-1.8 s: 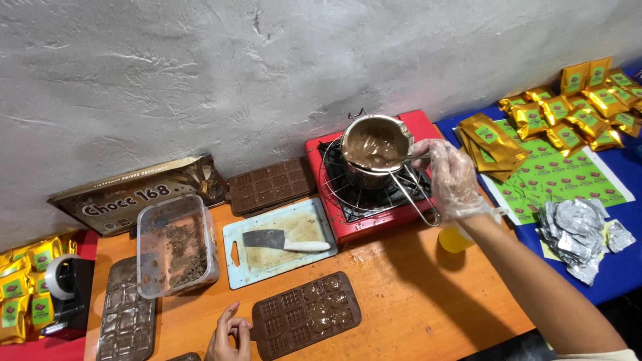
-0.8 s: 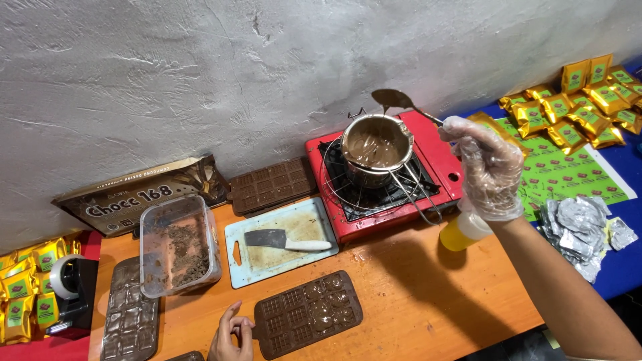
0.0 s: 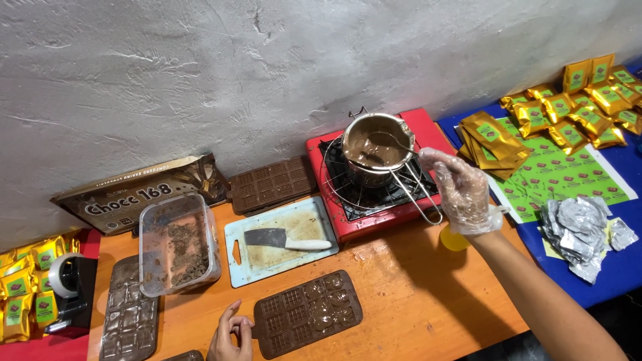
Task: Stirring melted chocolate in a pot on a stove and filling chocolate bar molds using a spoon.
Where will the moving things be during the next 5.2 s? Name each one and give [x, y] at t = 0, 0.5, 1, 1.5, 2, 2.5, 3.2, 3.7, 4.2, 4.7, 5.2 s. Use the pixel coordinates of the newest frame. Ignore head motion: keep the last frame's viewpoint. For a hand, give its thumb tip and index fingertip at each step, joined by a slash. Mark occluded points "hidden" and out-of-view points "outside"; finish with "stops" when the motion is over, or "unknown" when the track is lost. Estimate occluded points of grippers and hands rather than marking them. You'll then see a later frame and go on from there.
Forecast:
metal spoon: [405, 148] [403, 151] [402, 151] [404, 155] [412, 131] [402, 149] [402, 156] [409, 154] [406, 154] [330, 181] [221, 235]
left hand: [246, 318]/[240, 301] [246, 317]/[240, 301] [246, 318]/[239, 301] [246, 317]/[239, 301] [245, 318]/[239, 301] [245, 318]/[239, 302] [245, 318]/[239, 301] [245, 317]/[239, 301] [244, 317]/[239, 301] [196, 322]/[193, 307] [157, 340]/[151, 324]
right hand: [436, 165]/[427, 152] [437, 167]/[426, 157] [432, 164]/[422, 154] [430, 143]/[415, 149] [455, 146]/[438, 136] [431, 163]/[419, 156] [433, 173]/[422, 162] [449, 153]/[433, 152] [446, 154]/[432, 155] [377, 172]/[362, 174] [248, 216]/[243, 216]

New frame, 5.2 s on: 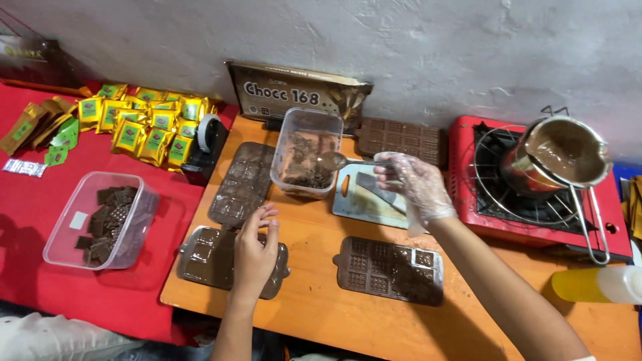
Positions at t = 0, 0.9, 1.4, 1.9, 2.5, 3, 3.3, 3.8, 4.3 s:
metal spoon: [357, 162] [326, 184] stops
left hand: [273, 222]/[271, 207] [275, 223]/[274, 208] [285, 221]/[283, 207] [344, 250]/[341, 236] [360, 261]/[359, 250] [361, 260]/[363, 249] [361, 260]/[363, 249] [349, 256]/[349, 247] [280, 244]/[283, 234]
right hand: [393, 157]/[384, 155] [332, 198]/[327, 185] [374, 202]/[373, 192] [452, 265]/[450, 259] [458, 273]/[454, 264] [518, 263]/[509, 251] [494, 262]/[489, 255] [458, 252]/[455, 247] [344, 207]/[340, 186]

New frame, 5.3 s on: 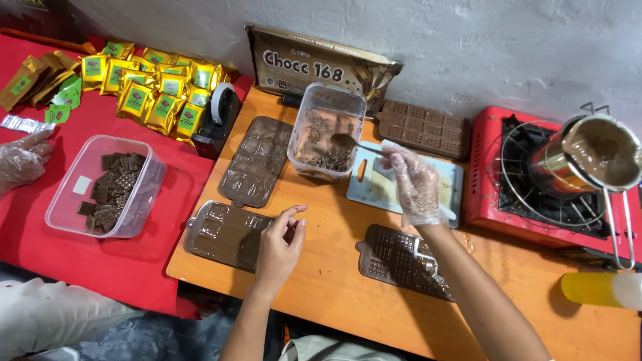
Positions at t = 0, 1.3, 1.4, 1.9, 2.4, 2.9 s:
metal spoon: [367, 149] [478, 257] stops
left hand: [301, 224]/[307, 210] [381, 195]/[390, 201] [379, 194]/[389, 201] [381, 196]/[391, 207] [377, 194]/[387, 204] [378, 192]/[389, 202]
right hand: [391, 157]/[381, 149] [540, 251]/[516, 255] [541, 248]/[516, 253] [544, 251]/[518, 257] [543, 252]/[516, 256] [535, 249]/[511, 252]

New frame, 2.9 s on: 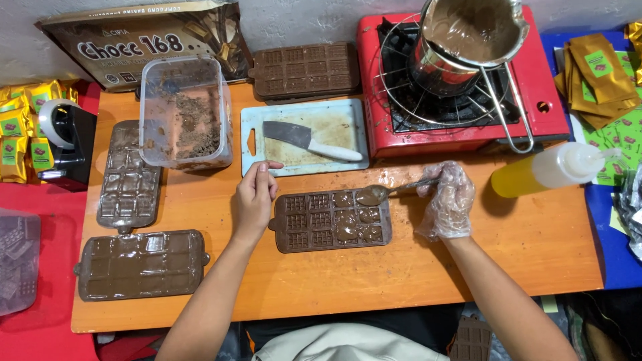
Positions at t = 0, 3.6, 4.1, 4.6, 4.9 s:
metal spoon: [396, 190] [407, 217] [400, 211] [371, 190] [380, 189]
right hand: [445, 162]/[426, 174] [449, 175]/[428, 189] [448, 174]/[426, 188] [425, 157]/[402, 173] [433, 161]/[412, 172]

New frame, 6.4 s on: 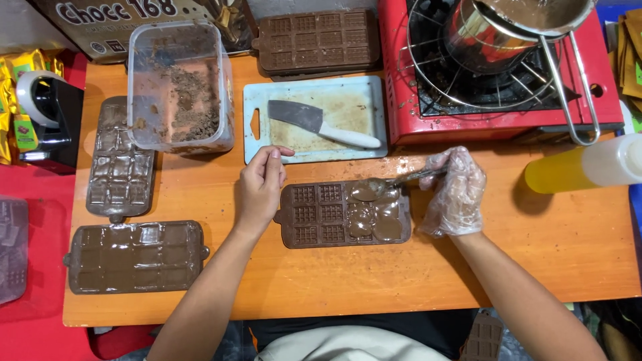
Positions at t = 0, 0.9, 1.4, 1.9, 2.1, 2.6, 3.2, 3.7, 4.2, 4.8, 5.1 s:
metal spoon: [395, 182] [397, 197] [395, 197] [397, 195] [399, 202] [411, 198] [413, 202] [412, 188] [410, 184] [414, 184] [397, 205]
left hand: [273, 152]/[293, 158] [273, 152]/[293, 158] [273, 153]/[293, 159] [273, 152]/[293, 158] [273, 152]/[292, 157] [273, 152]/[292, 157] [273, 153]/[291, 158] [273, 153]/[293, 160] [274, 157]/[294, 163] [298, 152]/[309, 168] [301, 158]/[311, 175]
right hand: [463, 150]/[437, 165] [463, 163]/[438, 176] [458, 163]/[432, 180] [460, 165]/[434, 181] [460, 165]/[434, 181] [473, 165]/[447, 179] [471, 165]/[445, 179] [481, 158]/[450, 172] [477, 156]/[446, 170] [479, 155]/[451, 167] [452, 168]/[428, 187]

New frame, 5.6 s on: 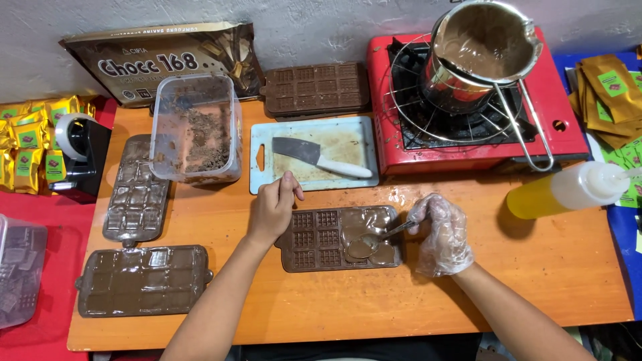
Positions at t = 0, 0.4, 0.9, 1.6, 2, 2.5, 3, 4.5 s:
metal spoon: [386, 236] [386, 237] [402, 235] [401, 226] [404, 216] [404, 209] [403, 203] [382, 217]
right hand: [433, 199]/[414, 217] [430, 199]/[411, 219] [446, 197]/[429, 220] [454, 186]/[434, 205] [460, 181]/[438, 198] [468, 179]/[444, 192] [465, 180]/[439, 191] [444, 190]/[419, 205]

